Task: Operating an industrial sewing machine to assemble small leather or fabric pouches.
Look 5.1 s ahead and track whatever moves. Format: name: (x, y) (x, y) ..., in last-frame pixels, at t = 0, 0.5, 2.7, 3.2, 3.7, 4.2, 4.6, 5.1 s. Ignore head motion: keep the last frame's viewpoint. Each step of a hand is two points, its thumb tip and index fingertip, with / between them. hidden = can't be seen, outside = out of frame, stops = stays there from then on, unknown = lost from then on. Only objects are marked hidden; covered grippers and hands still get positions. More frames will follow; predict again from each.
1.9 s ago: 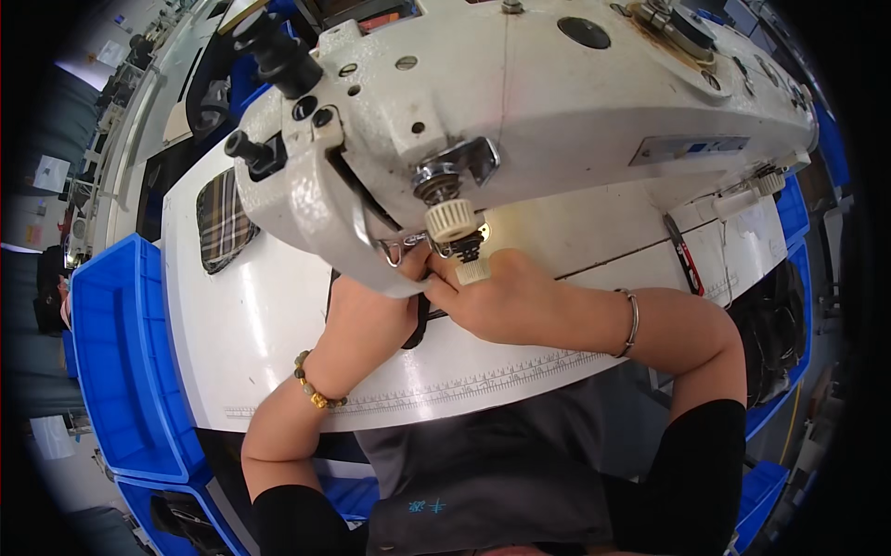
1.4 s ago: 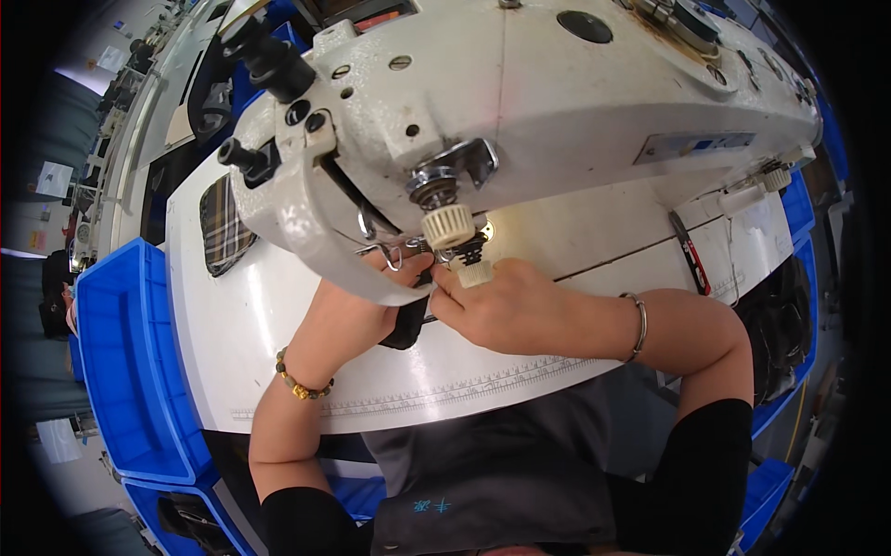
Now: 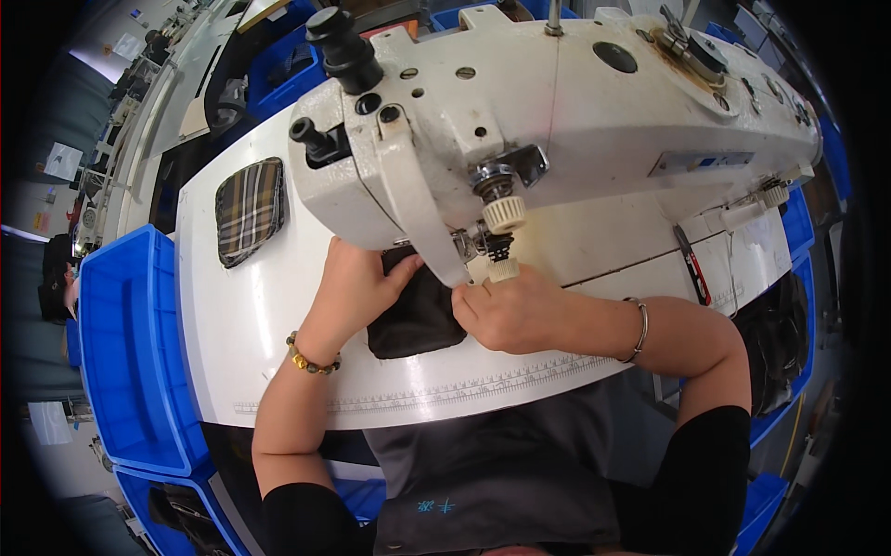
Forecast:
dark fabric pouch: (418, 309) (412, 283) hidden hidden hidden hidden hidden hidden
black electronic device with cable: hidden hidden (385, 519) (385, 519) (385, 519) (388, 512) (365, 528) (334, 542)
left hand: (412, 264)/(409, 234) (394, 239)/(398, 225) (311, 465)/(318, 466) (340, 512)/(343, 518) (381, 530)/(368, 529) (403, 513)/(378, 512) (380, 536)/(356, 531) (344, 538)/(325, 550)
right hand: (475, 312)/(480, 304) (478, 286)/(454, 263) (770, 278)/(784, 269) (783, 258)/(789, 246) (656, 249)/(648, 220) (643, 274)/(635, 246) (628, 277)/(620, 250) (631, 278)/(623, 253)

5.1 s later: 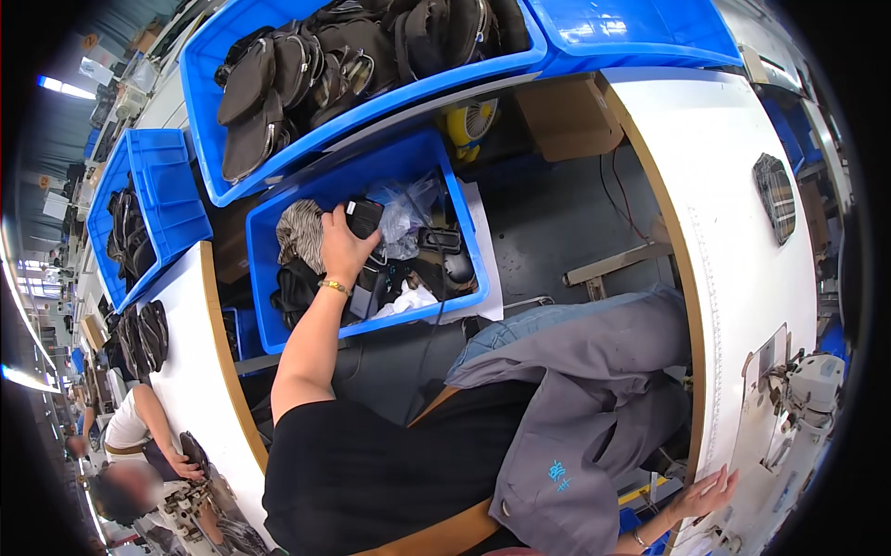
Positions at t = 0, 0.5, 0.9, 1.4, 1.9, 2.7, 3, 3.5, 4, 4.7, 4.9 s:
black electronic device with cable: (363, 218) (389, 220) (361, 219) (365, 271) (370, 268) (371, 279) (373, 280) (386, 285) (386, 285) (363, 256) (379, 267)
left hand: (378, 233)/(345, 207) (410, 231)/(371, 218) (384, 229)/(348, 218) (385, 286)/(350, 264) (383, 275)/(364, 270) (362, 255)/(364, 268) (363, 257)/(365, 270) (383, 271)/(380, 277) (384, 275)/(382, 278) (356, 238)/(368, 242) (380, 251)/(388, 257)

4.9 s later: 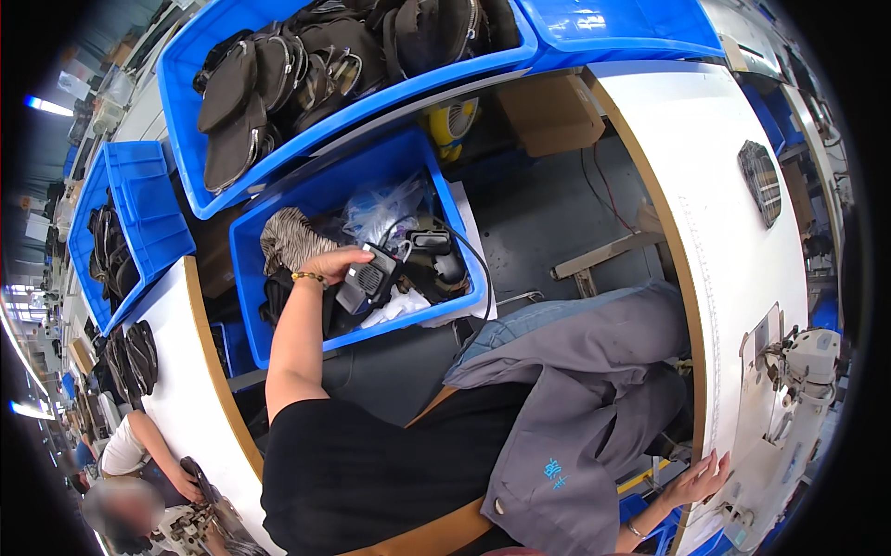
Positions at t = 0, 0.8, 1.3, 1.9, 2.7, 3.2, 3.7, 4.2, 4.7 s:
black electronic device with cable: (370, 272) (405, 279) (409, 295) (409, 295) (409, 295) (409, 295) hidden hidden hidden
bunch of dark zippered pouch pieces: (436, 35) (436, 35) (436, 35) (436, 35) (436, 35) (436, 35) (434, 4) outside outside
left hand: (370, 255)/(377, 261) (406, 291)/(388, 280) (599, 282)/(621, 208) unknown
right hand: (711, 460)/(718, 452) (706, 468)/(714, 461) (686, 485)/(695, 478) (630, 544)/(635, 542) (624, 554)/(630, 552) (681, 509)/(684, 510) (686, 495)/(689, 495) (686, 485)/(693, 487) (699, 458)/(707, 451)

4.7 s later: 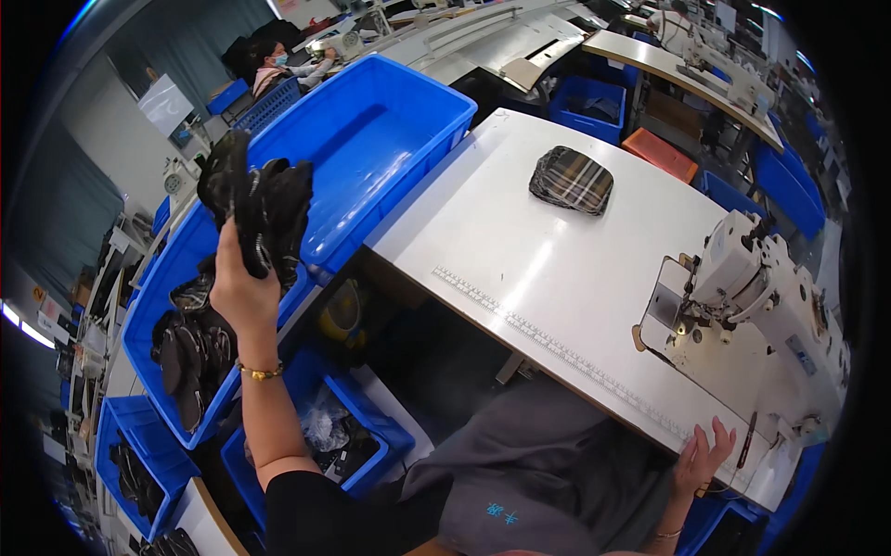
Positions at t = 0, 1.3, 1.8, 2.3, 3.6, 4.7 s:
bunch of dark zippered pouch pieces: (262, 208) (446, 203) stops
dark zippered pouch piece: hidden (591, 279) (589, 388) (610, 410) (615, 419) (594, 394)
plaid fabric panel: (571, 181) (571, 181) (571, 181) (572, 180) (640, 330) (640, 330)
left hand: (261, 249)/(236, 215) (534, 265)/(554, 249) (571, 221)/(571, 216) (564, 191)/(556, 191) (616, 395)/(603, 383) (595, 370)/(593, 367)
right hand: (698, 441)/(701, 429) (623, 381)/(623, 364) (621, 400)/(612, 397) (623, 394)/(623, 398) (622, 401)/(610, 403) (610, 400)/(611, 405)

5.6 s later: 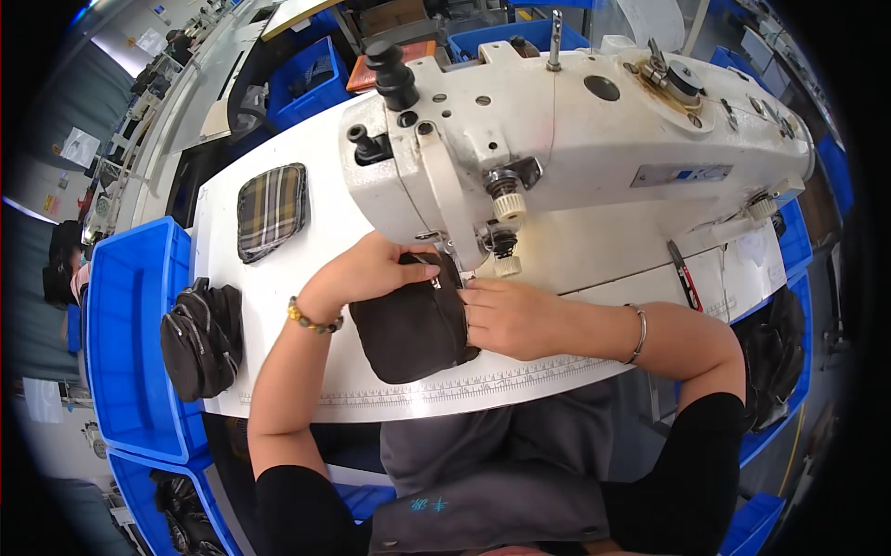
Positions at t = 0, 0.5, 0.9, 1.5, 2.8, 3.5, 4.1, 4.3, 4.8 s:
dark zippered pouch piece: (412, 320) (417, 327) (419, 333) (421, 336) (415, 284) (409, 259) (413, 257) (431, 274) (434, 282)
left hand: (433, 269)/(434, 260) (449, 270)/(440, 245) (448, 270)/(433, 246) (452, 268)/(426, 250) (425, 222)/(423, 185) (435, 277)/(441, 263) (432, 280)/(438, 270) (437, 294)/(442, 267) (447, 292)/(452, 271)
right hand: (479, 339)/(475, 330) (485, 330)/(476, 313) (492, 336)/(496, 320) (493, 335)/(490, 318) (493, 293)/(468, 266) (483, 275)/(484, 268) (489, 277)/(490, 276) (491, 287)/(492, 284) (491, 303)/(479, 288)

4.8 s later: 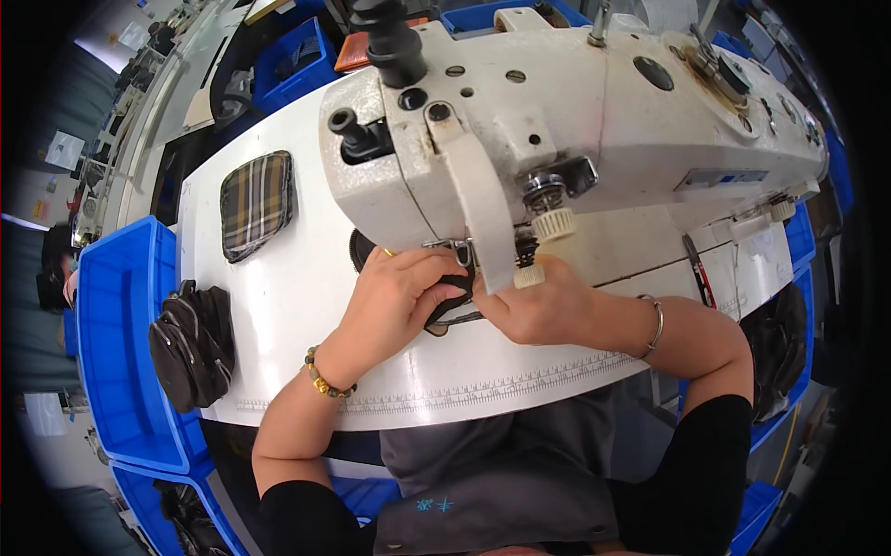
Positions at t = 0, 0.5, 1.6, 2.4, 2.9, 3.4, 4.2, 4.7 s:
dark zippered pouch piece: (434, 281) (432, 276) (440, 263) (408, 259) (403, 262) (420, 306) (427, 308) (427, 299)
left hand: (449, 291)/(454, 268) (445, 299)/(451, 280) (443, 271)/(432, 264) (434, 258)/(439, 242) (442, 254)/(442, 233) (435, 251)/(430, 225) (441, 246)/(426, 235) (429, 257)/(415, 234)
right hand: (497, 302)/(484, 287) (494, 325)/(478, 302) (498, 303)/(484, 286) (494, 293)/(501, 290) (502, 288)/(510, 285) (493, 305)/(477, 289) (484, 289)/(482, 276) (481, 289)/(484, 277)

